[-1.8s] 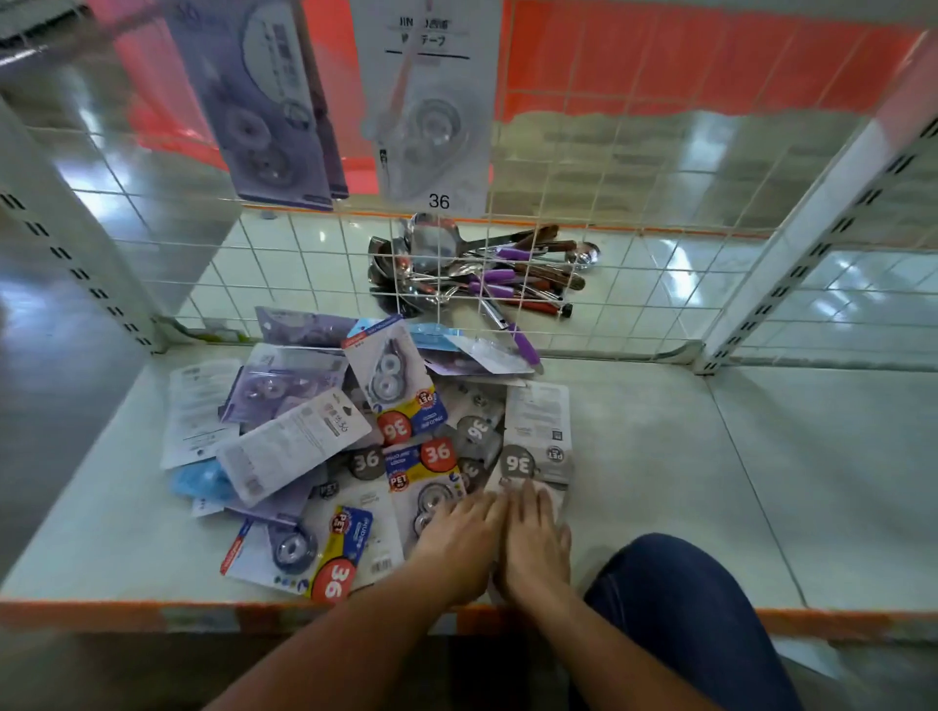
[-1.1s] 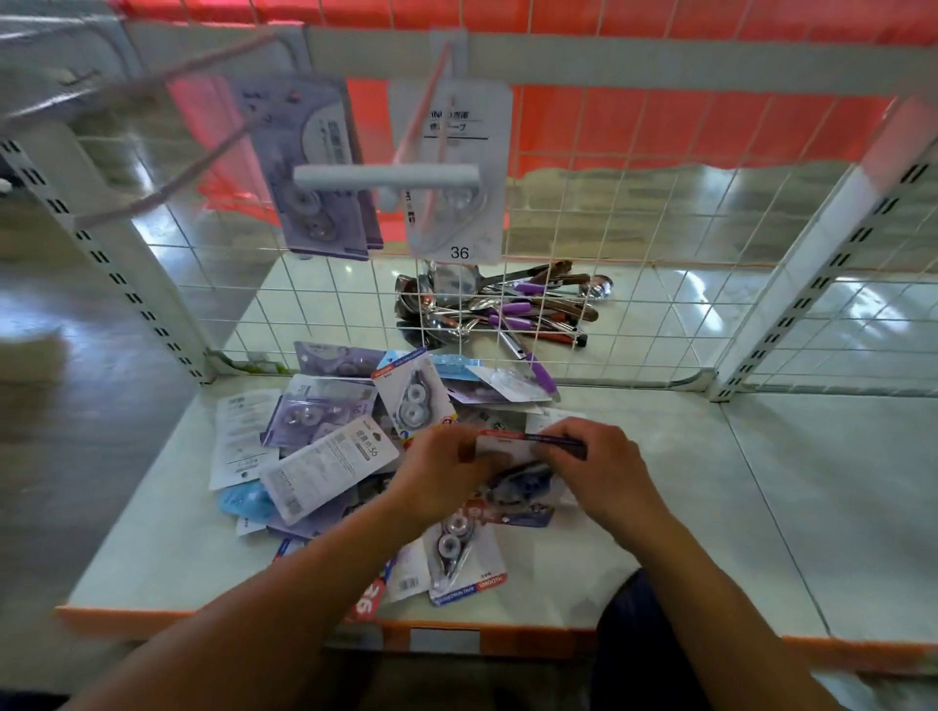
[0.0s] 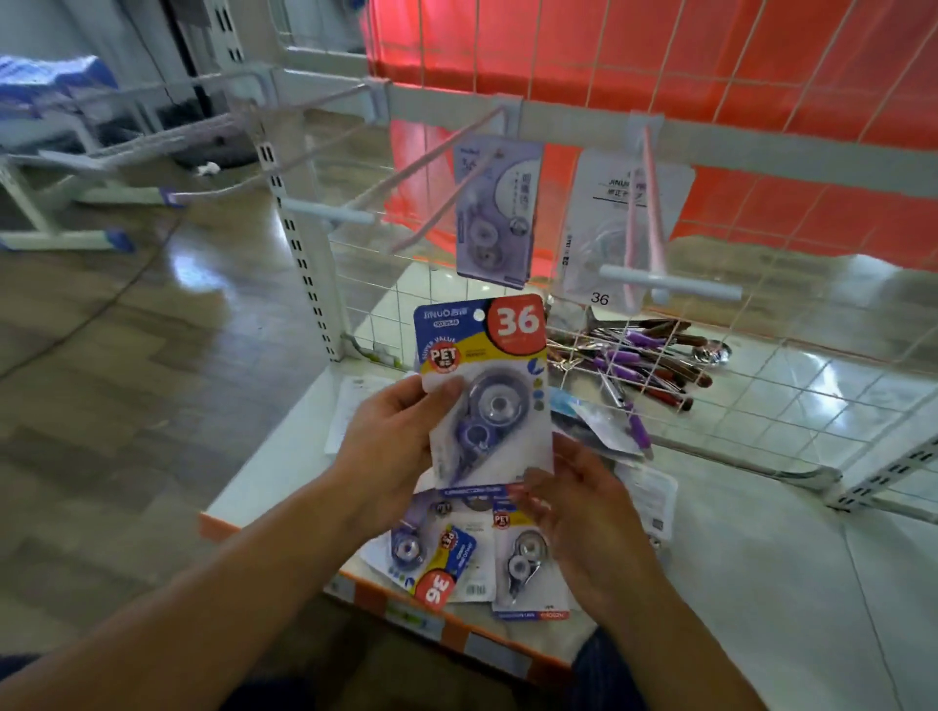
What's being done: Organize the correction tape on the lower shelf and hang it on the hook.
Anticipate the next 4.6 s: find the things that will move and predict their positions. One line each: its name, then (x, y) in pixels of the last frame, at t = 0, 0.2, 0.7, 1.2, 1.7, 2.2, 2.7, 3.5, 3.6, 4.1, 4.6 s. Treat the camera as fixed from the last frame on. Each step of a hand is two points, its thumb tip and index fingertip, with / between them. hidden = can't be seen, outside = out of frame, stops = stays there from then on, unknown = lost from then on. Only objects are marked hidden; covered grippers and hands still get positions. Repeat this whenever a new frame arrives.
blue JINUO correction tape pack: (485, 393) (455, 383) (330, 352) (205, 309) (193, 291) (344, 210) (367, 185) stops
purple correction tape pack: (432, 463) (432, 463) (432, 463) (432, 463) (432, 463) (432, 463) (432, 463) (446, 449) (445, 432) (422, 405) (437, 362)
left hand: (459, 381)/(475, 383) (425, 366)/(444, 360) (303, 311)/(346, 315) (181, 245)/(221, 256) (151, 211)/(216, 228) unknown
right hand: (519, 474)/(524, 438) (511, 382)/(505, 350) (381, 322)/(362, 298) (257, 272)/(256, 253) (243, 249)/(253, 228) (372, 180)/(380, 199) (422, 299)/(434, 288) (453, 469)/(448, 450) (444, 454)/(434, 432) (457, 413)/(463, 406) (438, 331)/(426, 320)

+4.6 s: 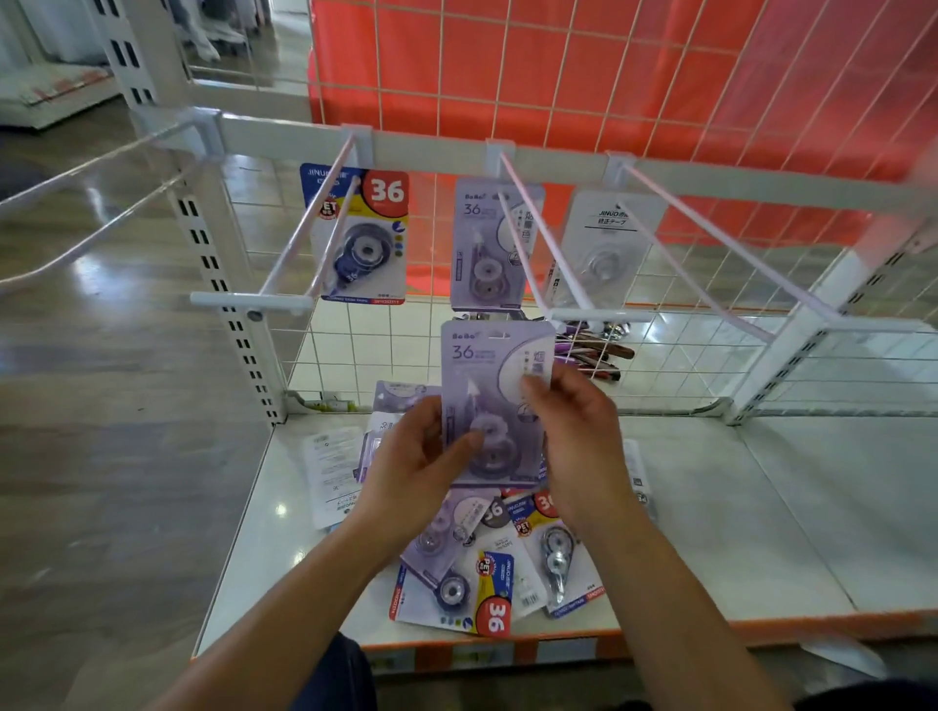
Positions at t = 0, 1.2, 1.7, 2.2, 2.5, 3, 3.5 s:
purple correction tape pack: (495, 403) (541, 382) (505, 305) (488, 244) stops
purple correction tape pack: (444, 537) (444, 537) (444, 537) (444, 537) (444, 537) (454, 525) (486, 469)
left hand: (478, 433)/(480, 412) (518, 432)/(518, 402) (504, 329)/(489, 344) (478, 316)/(459, 319) (454, 485)/(432, 457) (448, 531)/(424, 516) (479, 505)/(478, 476)
right hand: (517, 376)/(513, 370) (585, 353)/(570, 343) (538, 279)/(545, 310) (515, 271)/(516, 294) (506, 479)/(507, 474) (467, 540)/(465, 526) (517, 408)/(512, 413)

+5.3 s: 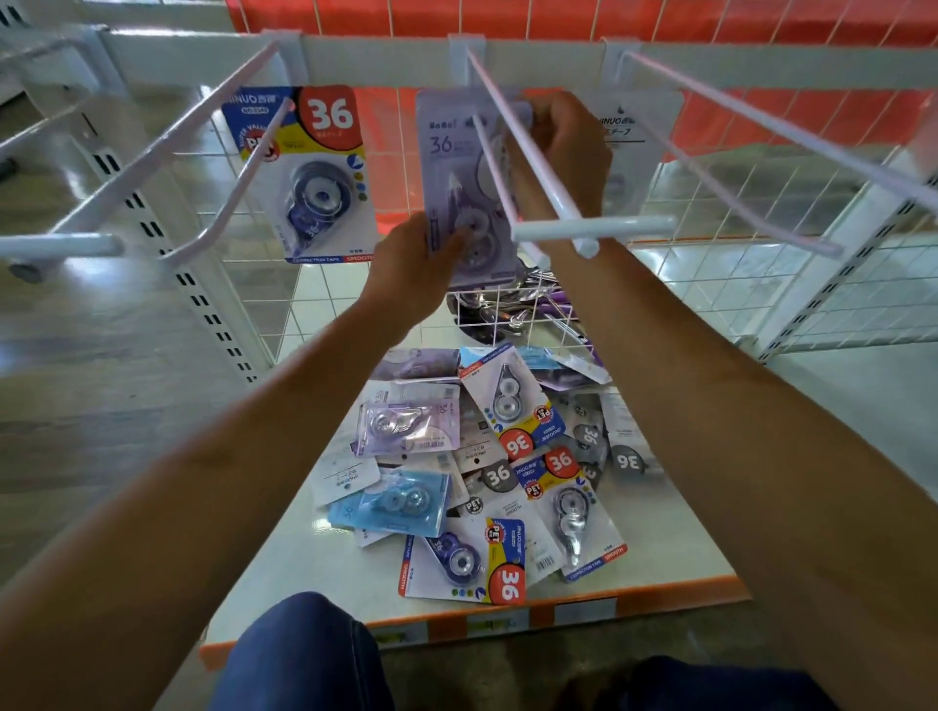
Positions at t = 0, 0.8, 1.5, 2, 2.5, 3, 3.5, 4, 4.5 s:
blue JINUO correction tape pack: (463, 560) (488, 562) (470, 465) (335, 390) (205, 373) (223, 347) (300, 202) (298, 184) (298, 184)
left hand: (458, 229)/(458, 236) (478, 559)/(475, 524) (465, 502)/(437, 461) (356, 460)/(361, 450) (289, 451)/(285, 437) (279, 431)/(275, 417) (316, 282)/(311, 283) (348, 330)/(340, 335) (405, 514)/(410, 472)
right hand: (516, 98)/(514, 108) (517, 551)/(526, 536) (488, 406)/(486, 410) (358, 290)/(365, 301) (212, 273)/(202, 282) (230, 232)/(229, 242) (293, 94)/(324, 134) (343, 201)/(358, 249) (446, 489)/(443, 496)

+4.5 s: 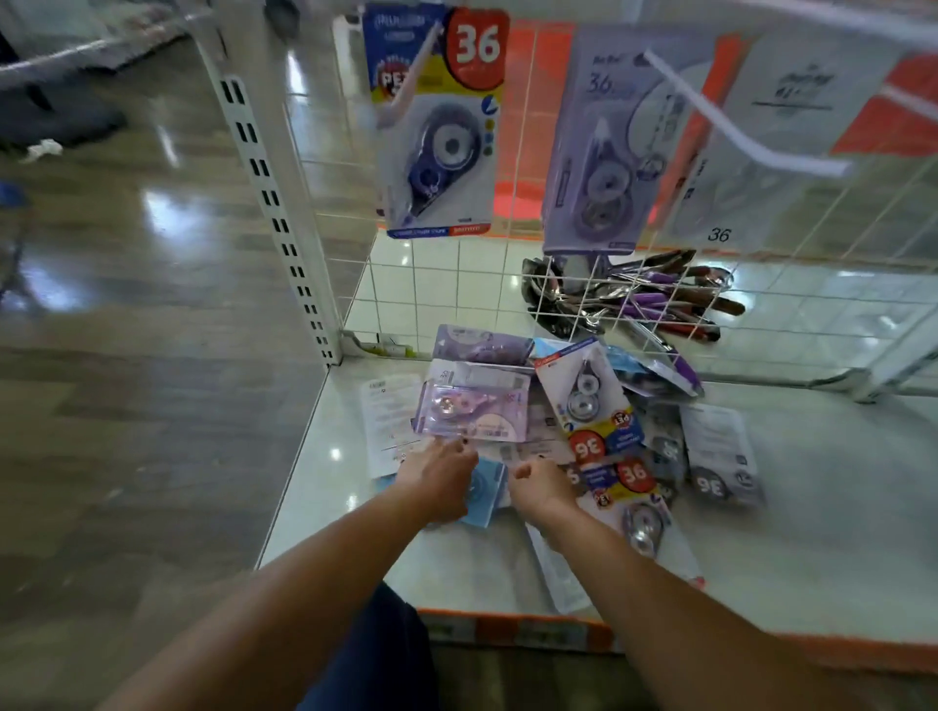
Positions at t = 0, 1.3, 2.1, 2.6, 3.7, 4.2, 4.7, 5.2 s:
light blue correction tape pack: (472, 490) (388, 388) outside (53, 255) (278, 119) stops
purple correction tape pack: (506, 475) (506, 475) (506, 475) (506, 475) (448, 496) (470, 498) (453, 414) (546, 366)
left hand: (464, 501)/(472, 458) (359, 422)/(378, 408) (24, 363)/(100, 342) (47, 320)/(93, 299) (441, 490)/(447, 454) (439, 494)/(447, 471) (434, 439)/(446, 443) (496, 406)/(518, 395)
right hand: (511, 482)/(509, 489) (439, 412)/(427, 406) outside/(28, 174) (32, 69)/(55, 105) (461, 467)/(456, 431) (498, 498)/(483, 496) (473, 451)/(459, 433) (574, 315)/(544, 330)

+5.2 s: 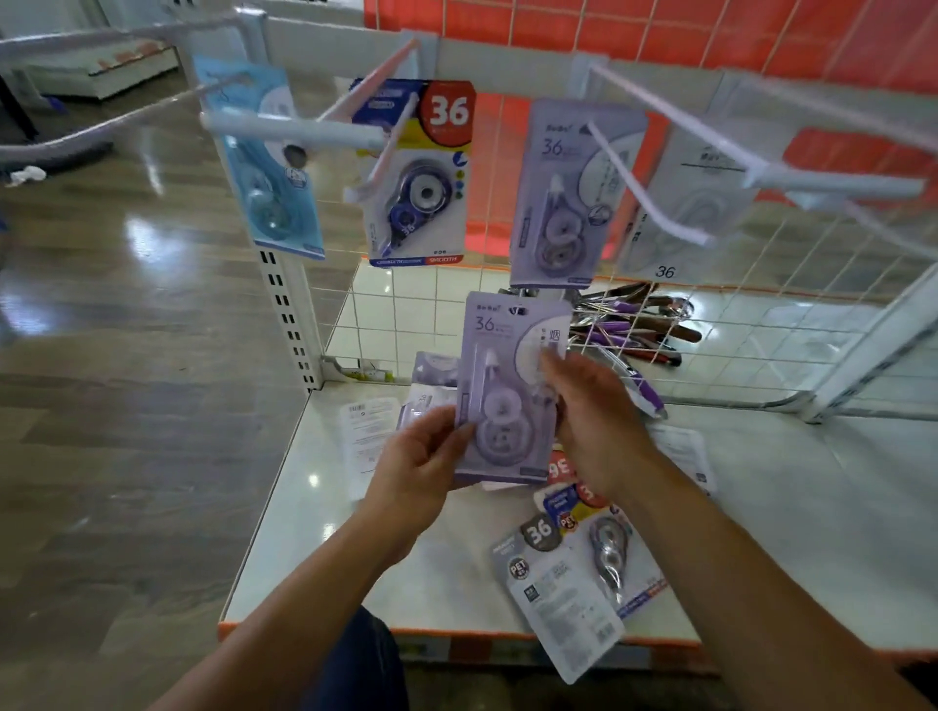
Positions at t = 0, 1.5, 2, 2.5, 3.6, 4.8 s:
purple correction tape pack: (510, 388) (587, 209) (578, 189) stops
blue JINUO correction tape pack: (557, 595) (557, 595) (557, 595) (537, 550) (477, 352) (412, 183)
left hand: (466, 426)/(486, 416) (546, 264)/(545, 286) (513, 497)/(512, 504) (514, 516)/(525, 537) (449, 429)/(460, 400) (407, 243)/(406, 237)

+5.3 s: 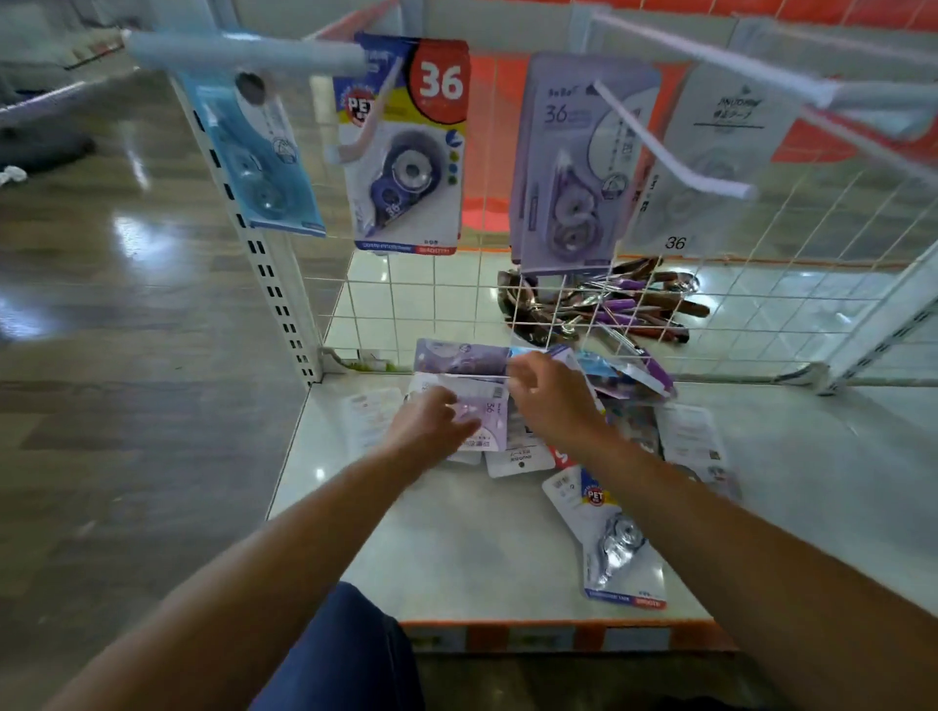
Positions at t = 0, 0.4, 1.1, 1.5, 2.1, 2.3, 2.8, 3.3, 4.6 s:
grey JINUO correction tape pack: (621, 542) (619, 534) (582, 484) (497, 411) (366, 304) (361, 277) (378, 256) (409, 156) (390, 148)
white correction tape pack: (566, 495) (566, 495) (566, 495) (566, 495) (566, 495) (566, 495) (566, 495) (566, 495) (569, 529)
left hand: (481, 415)/(464, 404) (583, 551)/(562, 519) (568, 530)/(568, 507) (473, 473)/(485, 445) (365, 401)/(367, 352) (365, 390)/(356, 345) (353, 379)/(365, 324) (389, 240)/(390, 242) (534, 513)/(539, 460)
right hand: (509, 376)/(508, 365) (610, 539)/(652, 517) (605, 437)/(601, 452) (533, 332)/(524, 346) (435, 230)/(424, 238) (426, 187)/(419, 174) (438, 162)/(425, 166) (450, 85)/(446, 95) (555, 515)/(551, 520)

